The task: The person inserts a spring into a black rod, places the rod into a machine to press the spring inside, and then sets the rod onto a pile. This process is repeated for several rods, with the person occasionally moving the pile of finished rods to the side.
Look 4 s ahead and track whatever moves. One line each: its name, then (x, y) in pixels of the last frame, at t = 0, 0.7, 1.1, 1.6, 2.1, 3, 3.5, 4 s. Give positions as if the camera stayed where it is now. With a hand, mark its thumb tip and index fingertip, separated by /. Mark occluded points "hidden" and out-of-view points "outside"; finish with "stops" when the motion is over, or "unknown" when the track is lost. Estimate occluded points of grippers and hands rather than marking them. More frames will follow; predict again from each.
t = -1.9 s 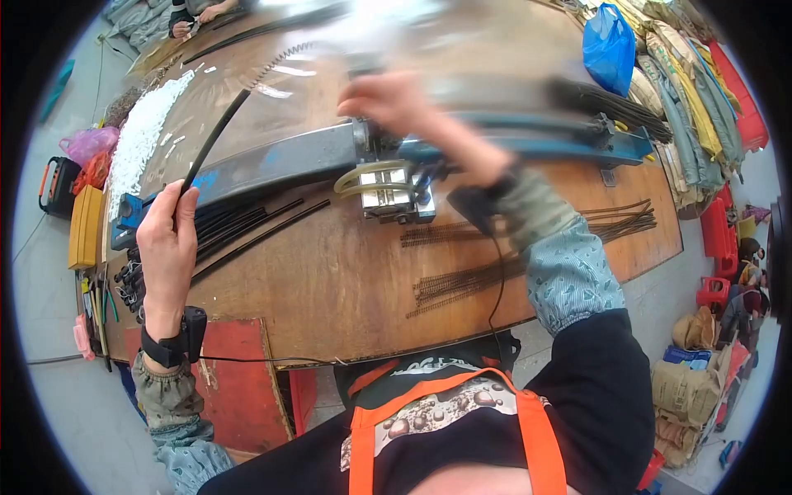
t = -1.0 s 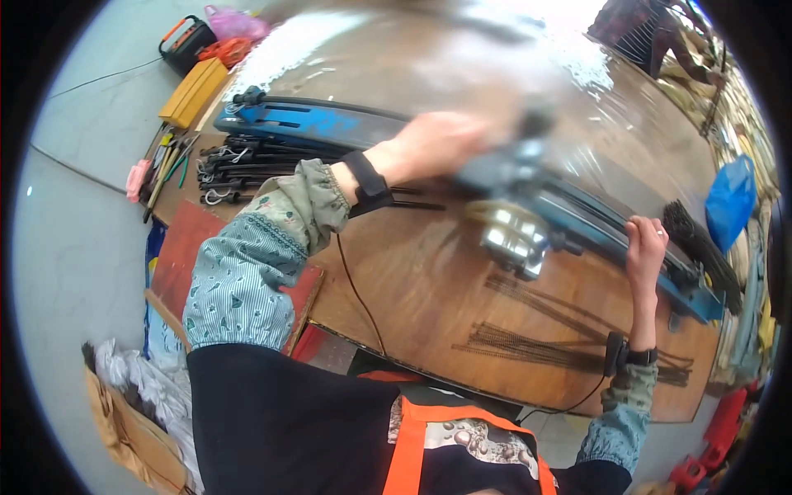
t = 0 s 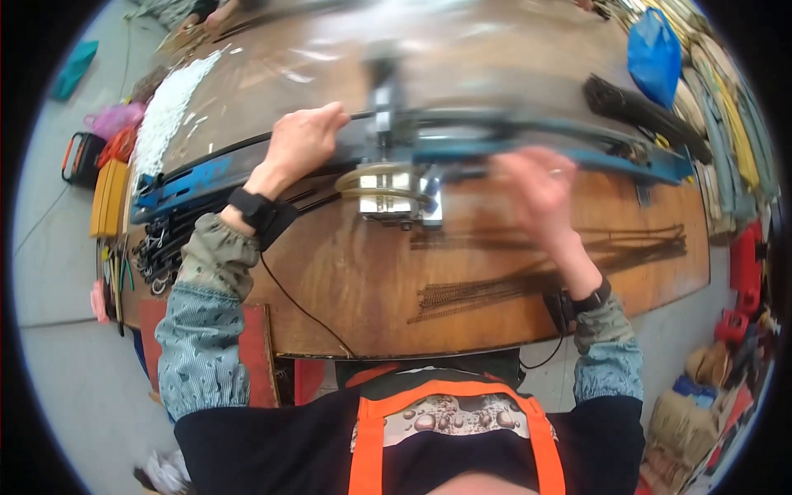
black rod: (272, 136) (252, 115) (256, 88) (263, 55) stops
black rod: hidden hidden (266, 222) (308, 282) (356, 238) (367, 122) (325, 183) (242, 168)
long coil spring: hidden hidden (531, 243) (544, 246) (584, 240) (594, 234) (569, 213) (498, 116)
left hand: (345, 118)/(336, 121) (323, 109)/(322, 107) (300, 213)/(293, 205) (363, 273)/(352, 274) (404, 237)/(419, 221) (387, 127)/(420, 112) (343, 192)/(378, 170) (276, 151)/(279, 117)
right hand: (505, 178)/(504, 154) (479, 212)/(486, 207) (465, 249)/(458, 242) (430, 259)/(425, 253) (507, 244)/(523, 218) (529, 196)/(534, 171) (488, 200)/(489, 185) (507, 163)/(512, 141)

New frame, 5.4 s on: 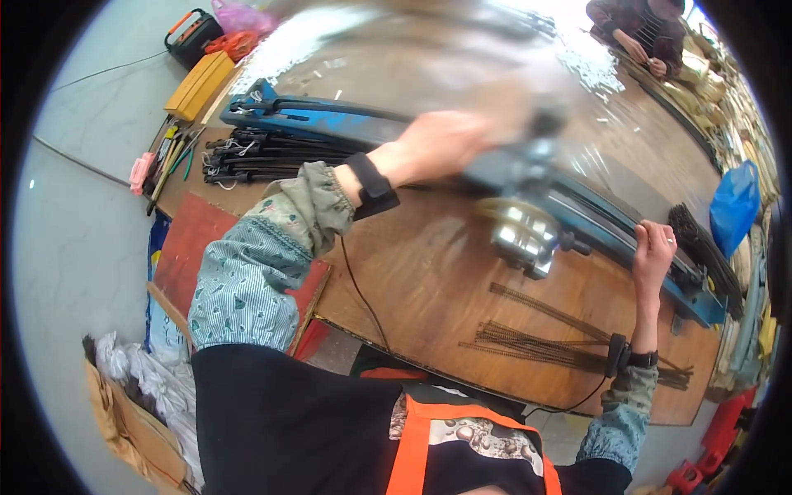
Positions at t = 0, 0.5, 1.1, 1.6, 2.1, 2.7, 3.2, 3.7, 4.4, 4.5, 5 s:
black rod: (390, 116) (387, 107) (394, 111) (394, 113) (399, 113) (399, 88) (399, 70) stops
black rod: hidden hidden hidden hidden hidden (355, 176) (376, 199) (403, 271) (456, 288) (469, 284) (594, 223)
long coil spring: hidden hidden hidden hidden hidden (572, 346) (571, 343) (598, 344) (596, 350) (609, 354) (652, 333)
left hand: (489, 146)/(475, 139) (516, 150)/(496, 147) (505, 150)/(496, 143) (498, 145)/(491, 144) (494, 141)/(486, 140) (411, 185)/(415, 178) (420, 223)/(412, 214) (467, 293)/(454, 287) (483, 296)/(483, 289) (494, 295)/(501, 289) (596, 248)/(625, 253)
right hand: (639, 223)/(641, 224) (642, 226)/(646, 227) (634, 223)/(638, 224) (608, 254)/(616, 234) (570, 249)/(575, 239) (507, 338)/(503, 325) (510, 310)/(510, 304) (530, 301)/(527, 304) (513, 331)/(533, 314) (539, 345)/(565, 322) (633, 311)/(658, 296)

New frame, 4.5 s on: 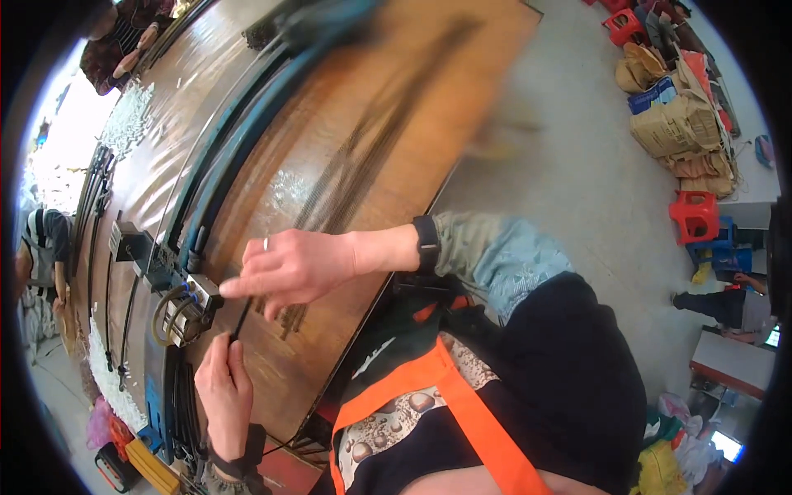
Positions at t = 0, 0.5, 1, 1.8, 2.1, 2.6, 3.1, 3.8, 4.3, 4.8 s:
black rod: (217, 377) (156, 290) (158, 278) (193, 355) (187, 356) (119, 359) (159, 401) (154, 333) (157, 326) (160, 333)
long coil spring: (316, 198) (345, 94) (324, 101) (276, 182) (260, 182) (142, 180) (91, 278) (204, 165) (202, 168) (182, 200)
left hand: (233, 348)/(231, 336) (185, 244)/(189, 204) (192, 220)/(197, 190) (201, 333)/(196, 313) (193, 335)/(186, 314) (113, 371)/(100, 359) (145, 418)/(137, 413) (150, 303)/(148, 303) (148, 293)/(147, 298) (154, 295)/(155, 301)
right hand: (268, 320)/(235, 301) (304, 133)/(291, 96) (308, 138)/(299, 113) (240, 241)/(246, 232) (248, 212)/(238, 200) (195, 209)/(188, 201) (136, 284)/(135, 278) (218, 120)/(218, 118) (216, 128)/(217, 122) (226, 176)/(206, 171)

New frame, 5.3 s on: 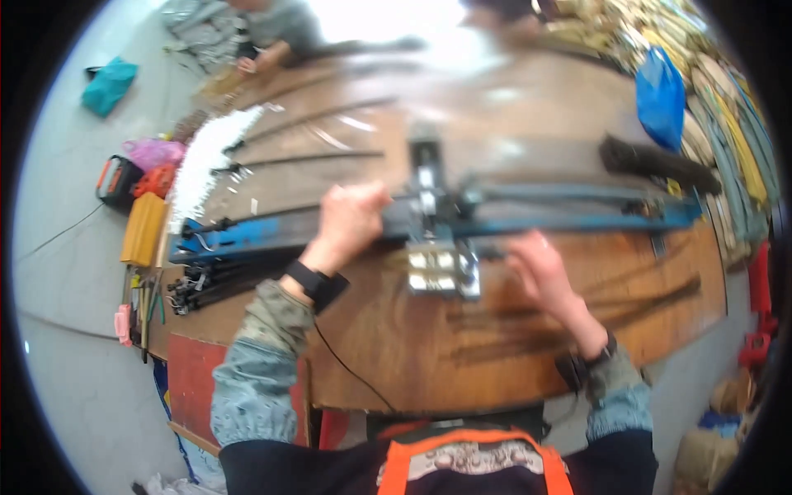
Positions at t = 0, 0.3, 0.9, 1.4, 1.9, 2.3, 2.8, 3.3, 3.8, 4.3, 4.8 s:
black rod: (316, 208) (314, 184) hidden hidden hidden (282, 166) stops
black rod: hidden hidden (266, 268) (287, 272) (313, 323) (331, 344) (378, 362) (466, 238) (478, 239) (376, 256) (371, 288)
long coil spring: hidden hidden (559, 334) (550, 343) (567, 323) (592, 332) (604, 341) (613, 290) (612, 288) (610, 284) (592, 286)
left hand: (385, 200)/(376, 203) (374, 191)/(371, 190) (322, 274)/(323, 249) (354, 273)/(355, 261) (400, 338)/(408, 319) (420, 357)/(426, 336) (462, 375)/(447, 379) (478, 244)/(516, 226) (501, 246)/(523, 236) (445, 258)/(463, 239) (424, 286)/(444, 273)
right hand: (509, 256)/(507, 246) (517, 288)/(518, 272) (477, 366)/(469, 361) (464, 356)/(459, 348) (478, 326)/(478, 324) (483, 342)/(484, 332) (505, 360)/(508, 351) (581, 261)/(599, 231) (582, 261)/(599, 232) (562, 266)/(571, 251) (545, 277)/(547, 255)

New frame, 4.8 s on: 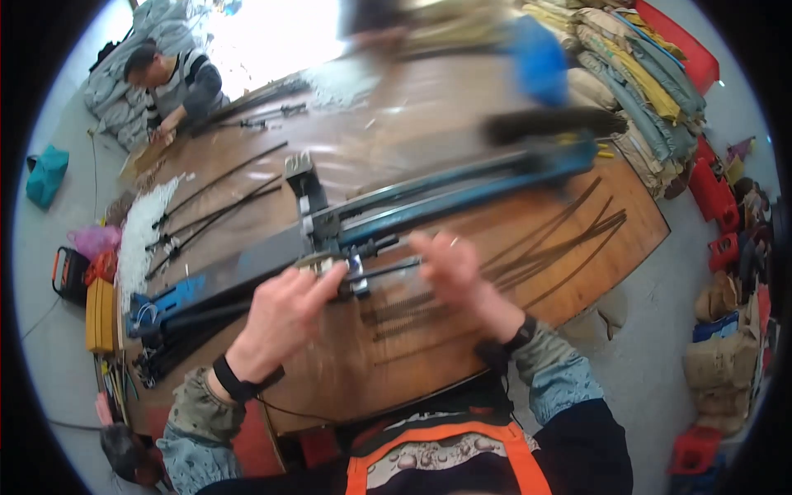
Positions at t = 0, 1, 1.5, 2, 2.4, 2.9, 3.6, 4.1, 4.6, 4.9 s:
black rod: (272, 303) (169, 303) (167, 305) (180, 286) (158, 278) (208, 260) (216, 260) (235, 251) (204, 232) (191, 226)
long coil spring: (476, 247) (282, 173) (262, 184) (283, 181) (263, 170) (399, 190) (402, 189) (377, 201) hidden hidden
left hand: (317, 291)/(328, 276) (192, 280)/(186, 270) (185, 287)/(180, 279) (208, 252)/(203, 239) (178, 255)/(173, 243) (284, 228)/(276, 232) (293, 228)/(285, 225) (289, 227)/(284, 231) (256, 220)/(254, 216) (198, 228)/(195, 226)
right hand: (429, 255)/(420, 234) (299, 203)/(301, 199) (289, 221)/(295, 214) (299, 231)/(305, 228) (311, 214)/(307, 219) (443, 171)/(442, 170) (441, 171)/(437, 167) (403, 247)/(398, 234) (416, 329)/(408, 311) (412, 353)/(401, 348)

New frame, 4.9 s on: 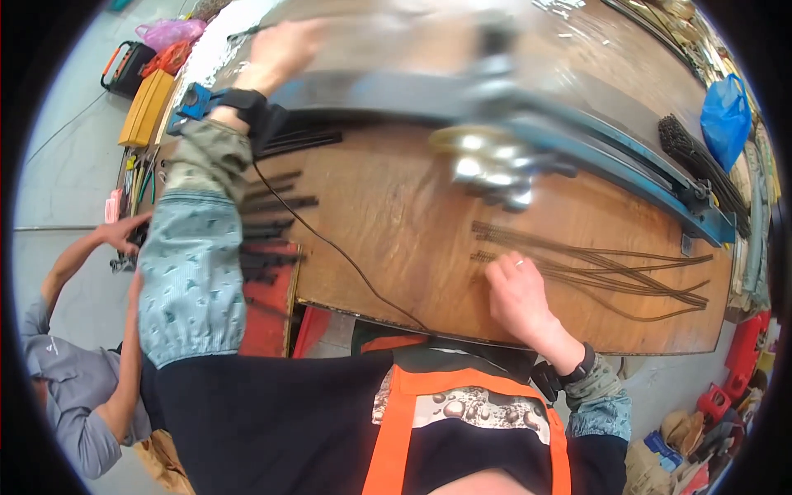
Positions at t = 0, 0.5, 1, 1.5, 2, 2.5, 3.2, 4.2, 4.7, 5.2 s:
black rod: (309, 21) hidden hidden hidden hidden hidden (328, 9) stops
black rod: hidden hidden (305, 231) (302, 256) (328, 221) (341, 284) (464, 224) (432, 197) (359, 105) (244, 102)
long coil spring: (594, 301) (582, 301) (579, 299) (564, 294) (581, 301) (591, 303) (617, 280) (615, 258) (600, 135) outside
left hand: (315, 28)/(312, 26) (328, 248)/(322, 241) (361, 236)/(360, 225) (426, 268)/(430, 252) (346, 229)/(356, 215) (374, 291)/(390, 274) (477, 234)/(507, 225) (443, 205)/(477, 193) (375, 106)/(394, 84) (256, 101)/(255, 80)
right hand: (493, 287)/(489, 276) (482, 291)/(477, 277) (467, 268)/(467, 262) (450, 271)/(453, 265) (476, 246)/(476, 246) (495, 285)/(499, 272) (579, 264)/(613, 234) (568, 248)/(579, 221) (599, 186)/(608, 173) (466, 64)/(466, 54)

